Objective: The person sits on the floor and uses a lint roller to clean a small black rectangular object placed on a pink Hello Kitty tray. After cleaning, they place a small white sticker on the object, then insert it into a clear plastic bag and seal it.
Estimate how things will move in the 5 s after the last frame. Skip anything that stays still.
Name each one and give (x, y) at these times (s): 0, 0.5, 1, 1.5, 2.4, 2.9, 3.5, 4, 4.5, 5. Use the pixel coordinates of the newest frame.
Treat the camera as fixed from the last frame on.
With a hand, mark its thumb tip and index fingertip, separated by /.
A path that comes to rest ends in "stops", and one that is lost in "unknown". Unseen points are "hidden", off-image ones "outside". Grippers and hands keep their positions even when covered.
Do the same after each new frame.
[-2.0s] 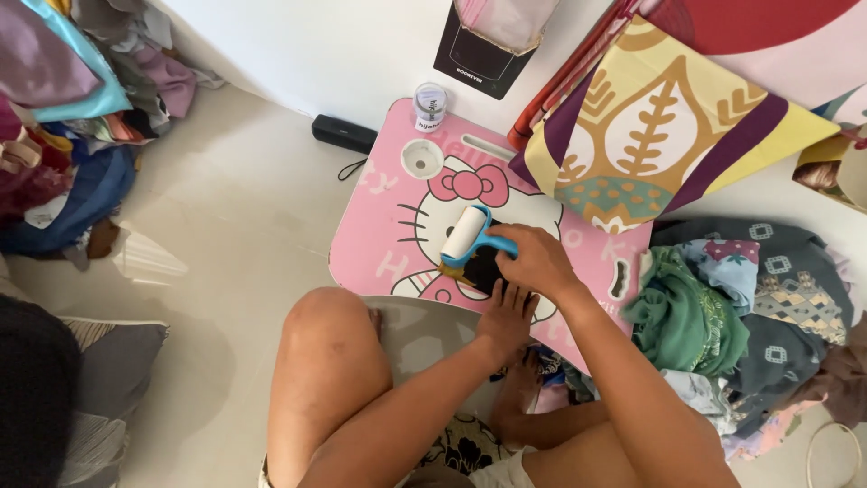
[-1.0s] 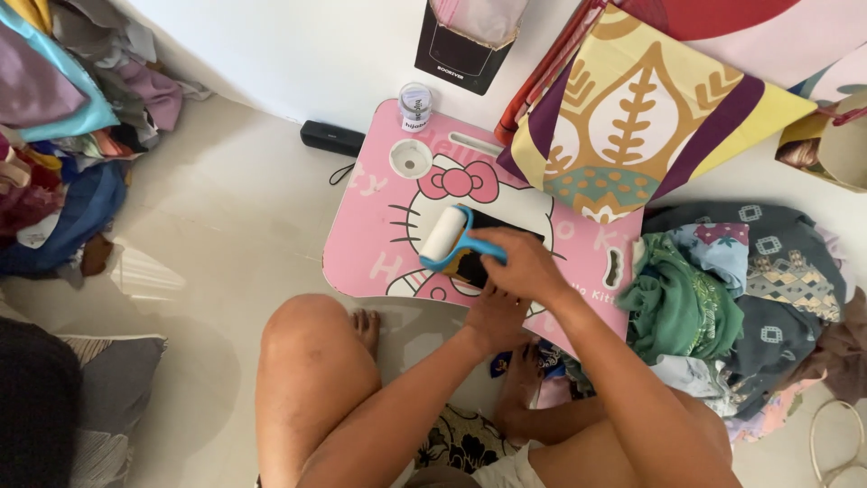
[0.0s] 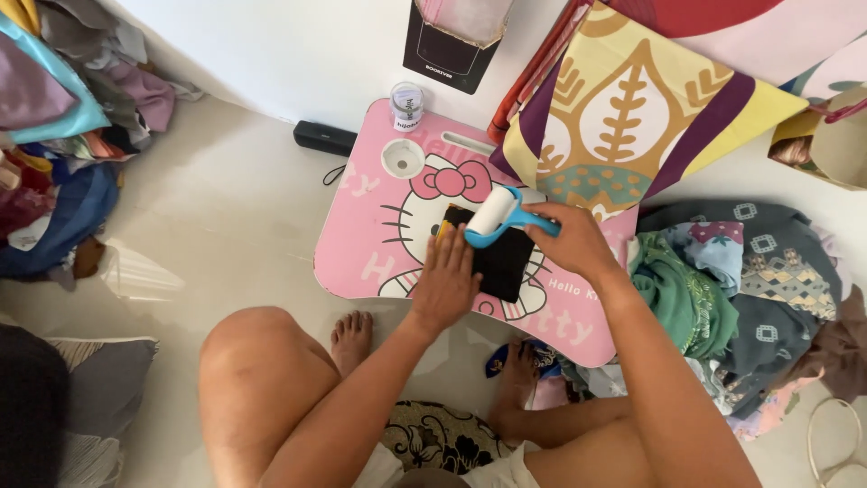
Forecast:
blue lint roller: (501, 217) (544, 250) (521, 264) (670, 235) (864, 185) outside stops
folded black cloth with yellow flowers: (488, 253) (488, 253) (488, 253) (488, 253) (488, 253) (488, 253) (492, 261) (489, 272) (531, 221) (502, 246)
left hand: (480, 275)/(470, 236) (470, 261)/(459, 232) (463, 260)/(462, 231) (459, 268)/(458, 236) (454, 253)/(462, 212) (460, 229)/(470, 202) (458, 237)/(462, 217) (461, 240)/(462, 231) (482, 216)/(492, 199) (440, 260)/(449, 254)
right hand: (531, 231)/(525, 209) (578, 262)/(562, 247) (553, 276)/(538, 261) (703, 276)/(711, 242) (833, 231)/outside (707, 215)/(718, 193) (530, 250)/(527, 229) (529, 268)/(531, 253) (562, 256)/(572, 239) (546, 317)/(534, 296)

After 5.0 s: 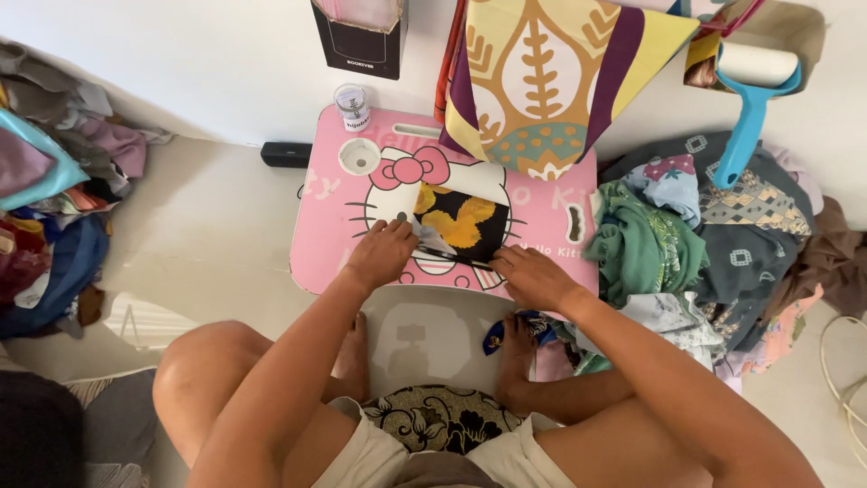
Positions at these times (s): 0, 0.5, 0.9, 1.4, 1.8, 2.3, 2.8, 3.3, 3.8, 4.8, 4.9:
blue lint roller: (755, 91) (755, 91) (750, 89) (734, 90) (655, 136) (453, 245) (431, 224) (424, 228) (453, 214) (425, 239) (429, 241)
left hand: (399, 251)/(408, 243) (471, 269)/(469, 222) (512, 288)/(496, 242) (508, 290)/(496, 246) (514, 295)/(503, 251) (512, 299)/(495, 259) (500, 303)/(499, 260) (502, 293)/(503, 265) (499, 302)/(499, 258) (500, 301)/(502, 272) (498, 299)/(498, 273)
right hand: (509, 285)/(495, 267) (531, 223)/(522, 203) (728, 123)/(782, 95) (722, 143)/(765, 99) (680, 184)/(686, 141) (469, 255)/(457, 243) (448, 235)/(435, 221) (442, 245)/(425, 226) (471, 224)/(456, 208) (442, 246)/(428, 232) (446, 250)/(433, 235)

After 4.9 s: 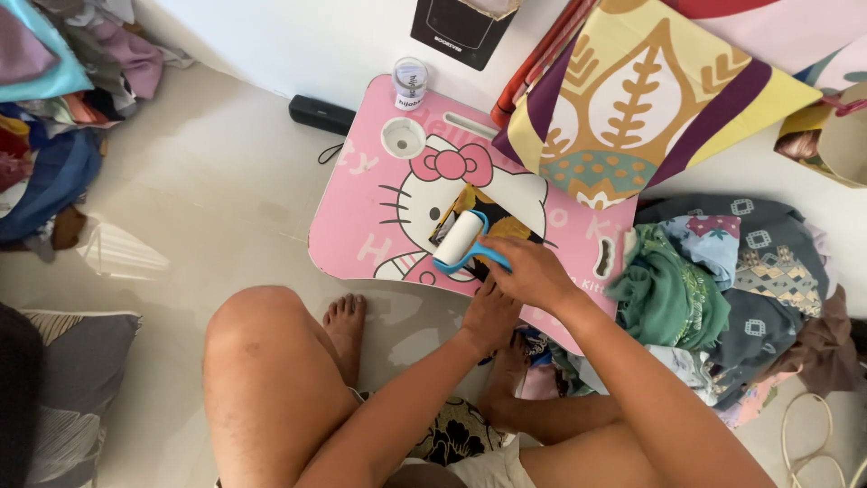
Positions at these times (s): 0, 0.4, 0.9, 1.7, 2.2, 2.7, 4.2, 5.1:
blue lint roller: (466, 244) (463, 237) (489, 263) (478, 256) (480, 243) (466, 224) (506, 254) (541, 253)
left hand: (515, 315)/(521, 289) (518, 301)/(520, 290) (516, 296)/(514, 285) (521, 293)/(521, 287) (518, 295)/(526, 275) (526, 329)/(537, 279) (454, 256)/(459, 230) (483, 224)/(485, 194)
right hand: (493, 260)/(480, 242) (486, 256)/(475, 240) (514, 277)/(501, 262) (503, 269)/(488, 253) (507, 260)/(493, 241) (495, 239)/(479, 219) (528, 278)/(517, 256) (564, 274)/(552, 254)

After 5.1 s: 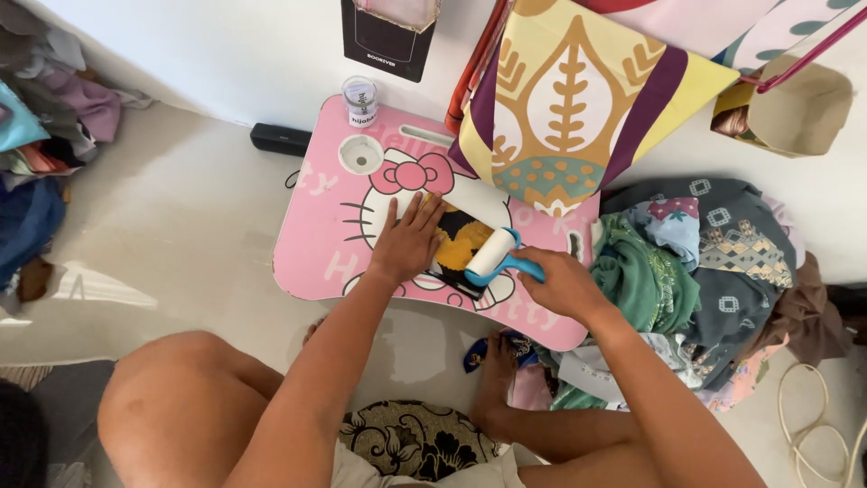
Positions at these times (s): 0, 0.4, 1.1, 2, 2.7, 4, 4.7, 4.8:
blue lint roller: (500, 258) (473, 252) (492, 234) (488, 264) (545, 222) (458, 244) (414, 242) (413, 242)
left hand: (443, 235)/(444, 206) (443, 235)/(444, 204) (443, 232)/(444, 202) (442, 232)/(444, 202) (505, 276)/(497, 224) (482, 313)/(496, 271) (485, 308)/(480, 307) (483, 309)/(479, 308)
right hand: (523, 276)/(511, 257) (494, 274)/(483, 250) (514, 257)/(502, 233) (514, 282)/(502, 263) (570, 246)/(560, 221) (483, 259)/(472, 241) (441, 252)/(429, 242) (440, 251)/(429, 242)

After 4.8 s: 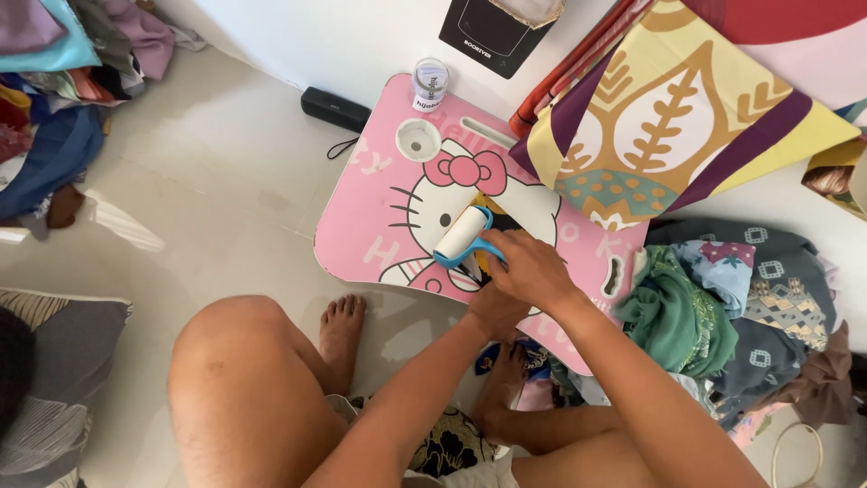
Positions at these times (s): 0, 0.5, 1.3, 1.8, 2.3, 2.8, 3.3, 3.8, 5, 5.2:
blue lint roller: (467, 239) (528, 203) (532, 284) (538, 252) (576, 284) (528, 278) (558, 302) (576, 227) (495, 250) (474, 238)
left hand: (514, 315)/(512, 314) (542, 315)/(551, 261) (460, 235)/(452, 204) (503, 228)/(506, 195) (497, 232)/(497, 200) (497, 234)/(497, 199) (494, 237)/(496, 203) (548, 320)/(554, 265) (513, 295)/(523, 283) (515, 295)/(528, 285)
right hand: (494, 253)/(482, 242) (549, 232)/(546, 203) (558, 305)/(545, 285) (557, 278)/(549, 252) (603, 304)/(591, 285) (552, 303)/(541, 278) (585, 321)/(571, 299) (594, 255)/(594, 226) (517, 268)/(509, 251) (501, 255)/(490, 240)

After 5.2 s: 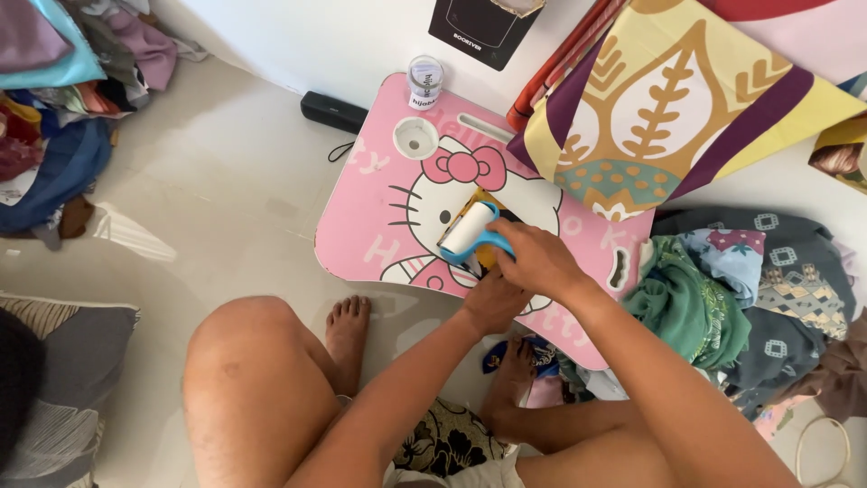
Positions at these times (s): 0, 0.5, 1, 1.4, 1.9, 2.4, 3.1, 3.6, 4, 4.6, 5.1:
blue lint roller: (474, 233) (468, 207) (549, 205) (558, 248) (517, 253) (563, 271) (515, 215) (493, 192) (508, 248) (566, 171) outside
left hand: (520, 290)/(532, 279) (533, 326)/(549, 276) (490, 225)/(497, 196) (492, 232)/(492, 196) (491, 230)/(489, 197) (499, 234)/(488, 190) (544, 338)/(545, 272) (539, 341)/(544, 274) (533, 339)/(540, 276) (527, 343)/(547, 282) (489, 251)/(507, 211)
right hand: (501, 249)/(490, 234) (494, 226)/(485, 203) (573, 229)/(568, 204) (583, 269)/(576, 249) (542, 272)/(531, 250) (595, 289)/(580, 269) (542, 229)/(531, 214) (518, 206)/(509, 190) (533, 259)/(521, 242) (587, 210)/(593, 172) outside

